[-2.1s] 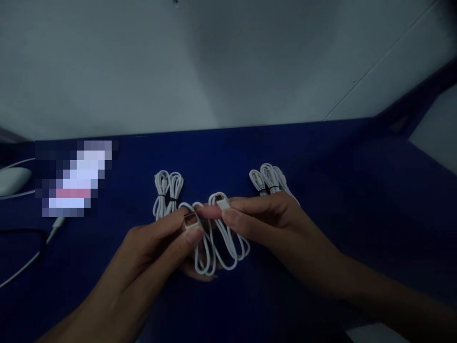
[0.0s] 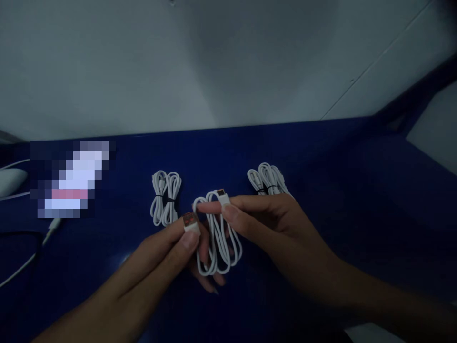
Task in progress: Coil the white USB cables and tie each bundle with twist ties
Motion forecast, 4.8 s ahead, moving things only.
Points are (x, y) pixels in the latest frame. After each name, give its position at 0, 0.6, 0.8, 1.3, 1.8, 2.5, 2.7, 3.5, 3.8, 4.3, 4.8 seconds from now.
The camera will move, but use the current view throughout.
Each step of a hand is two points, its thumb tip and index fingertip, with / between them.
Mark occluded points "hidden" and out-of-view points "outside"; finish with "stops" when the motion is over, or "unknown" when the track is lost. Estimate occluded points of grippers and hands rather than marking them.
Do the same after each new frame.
white USB cable: (216, 234) (217, 227) (213, 219) (211, 220) (212, 223) (210, 230) (211, 235) (215, 244) stops
left hand: (194, 239)/(207, 245) (205, 228)/(222, 236) (203, 223)/(219, 226) (200, 223)/(217, 219) (208, 229)/(226, 230) (205, 226)/(216, 225) (210, 227)/(220, 229) (212, 235)/(224, 236) (215, 234)/(225, 237) (214, 241)/(225, 237) (212, 241)/(222, 235)
right hand: (220, 212)/(206, 246) (223, 198)/(210, 237) (228, 193)/(209, 211) (223, 198)/(225, 203) (221, 200)/(225, 208) (213, 214)/(215, 225) (213, 218)/(217, 234) (212, 224)/(219, 239) (210, 222)/(215, 240) (209, 229)/(213, 243) (210, 230)/(214, 243)

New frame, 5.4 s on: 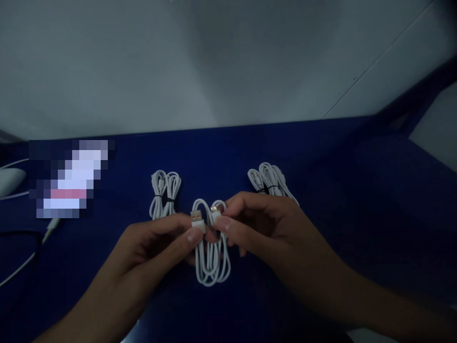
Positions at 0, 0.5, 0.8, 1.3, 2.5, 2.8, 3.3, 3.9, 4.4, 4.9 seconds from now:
right hand: (211, 224)/(214, 241) (210, 233)/(215, 243) stops

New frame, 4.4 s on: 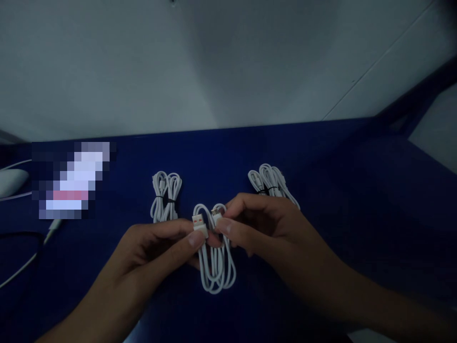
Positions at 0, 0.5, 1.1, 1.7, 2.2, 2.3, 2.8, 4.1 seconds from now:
white USB cable: (215, 249) (216, 249) (215, 251) (214, 249) (212, 251) (213, 250) (214, 250) (208, 230)
left hand: (209, 241)/(223, 239) (208, 243)/(224, 240) (211, 236)/(226, 240) (209, 237)/(223, 246) (210, 232)/(222, 247) (210, 232)/(221, 247) (210, 231)/(220, 244) (197, 221)/(215, 235)
right hand: (211, 236)/(221, 247) (212, 235)/(222, 245) (211, 237)/(221, 246) (210, 234)/(219, 248) (212, 232)/(216, 247) (212, 234)/(217, 248) (212, 235)/(220, 249) (219, 208)/(224, 235)

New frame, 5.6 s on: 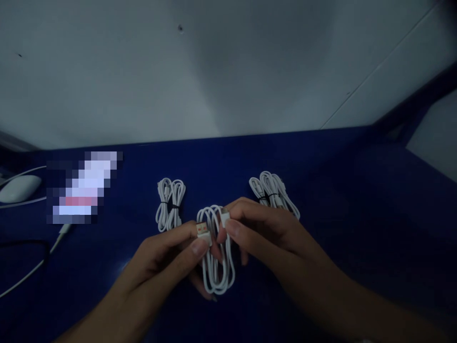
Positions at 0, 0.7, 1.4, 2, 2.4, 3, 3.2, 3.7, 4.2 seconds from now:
left hand: (217, 234)/(234, 261) (215, 236)/(225, 262) (216, 236)/(232, 248) (215, 235)/(225, 261) (213, 234)/(221, 268) (213, 236)/(229, 263) (213, 236)/(229, 262) (213, 240)/(231, 244) (213, 236)/(232, 249)
right hand: (219, 224)/(232, 265) (219, 225)/(224, 264) (219, 225)/(231, 265) (218, 226)/(227, 264) (219, 226)/(229, 263) (218, 228)/(223, 264) (219, 227)/(222, 263) (219, 226)/(221, 262) (218, 228)/(224, 265)

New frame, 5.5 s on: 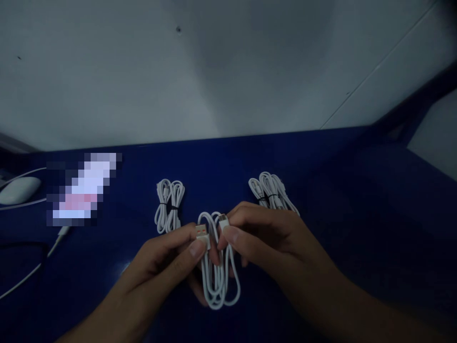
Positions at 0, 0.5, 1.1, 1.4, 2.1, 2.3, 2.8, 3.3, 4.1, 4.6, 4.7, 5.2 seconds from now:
white USB cable: (218, 260) (219, 261) (220, 262) (222, 265) (221, 264) (221, 264) (221, 264) (211, 253) (214, 231) (215, 232) (215, 231) (209, 223)
left hand: (212, 236)/(231, 260) (211, 237)/(230, 259) (213, 235)/(234, 259) (215, 238)/(236, 261) (213, 234)/(237, 260) (214, 236)/(236, 260) (213, 235)/(236, 263) (195, 228)/(218, 235) (193, 227)/(198, 215) (201, 228)/(214, 210) (195, 223)/(210, 207) (192, 216)/(193, 218)
right hand: (218, 230)/(219, 266) (217, 230)/(217, 264) (218, 231)/(221, 270) (216, 229)/(222, 268) (215, 229)/(220, 266) (218, 229)/(222, 267) (217, 227)/(221, 265) (218, 226)/(226, 255) (238, 197)/(240, 224) (252, 191)/(223, 212) (250, 186)/(226, 216) (239, 196)/(223, 231)

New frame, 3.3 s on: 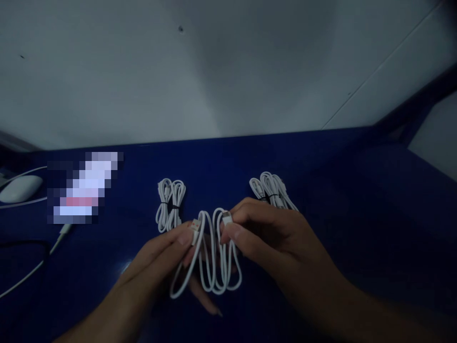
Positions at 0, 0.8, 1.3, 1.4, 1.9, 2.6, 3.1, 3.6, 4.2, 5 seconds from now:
white USB cable: (211, 252) (215, 230) (216, 231) (216, 230) (210, 222) (217, 244) (219, 245) stops
left hand: (196, 227)/(218, 234) (193, 227)/(199, 214) (202, 227)/(215, 210) (195, 222)/(211, 206) (192, 215)/(194, 217) (202, 226)/(204, 251) (201, 226)/(207, 250) (203, 225)/(216, 227) (200, 228)/(215, 230) (204, 227)/(212, 246)
right hand: (219, 226)/(226, 254) (239, 196)/(240, 224) (253, 191)/(224, 212) (251, 186)/(227, 215) (240, 196)/(224, 231) (227, 210)/(208, 254) (225, 210)/(210, 256) (226, 212)/(210, 255) (226, 208)/(211, 252) (223, 214)/(207, 259)

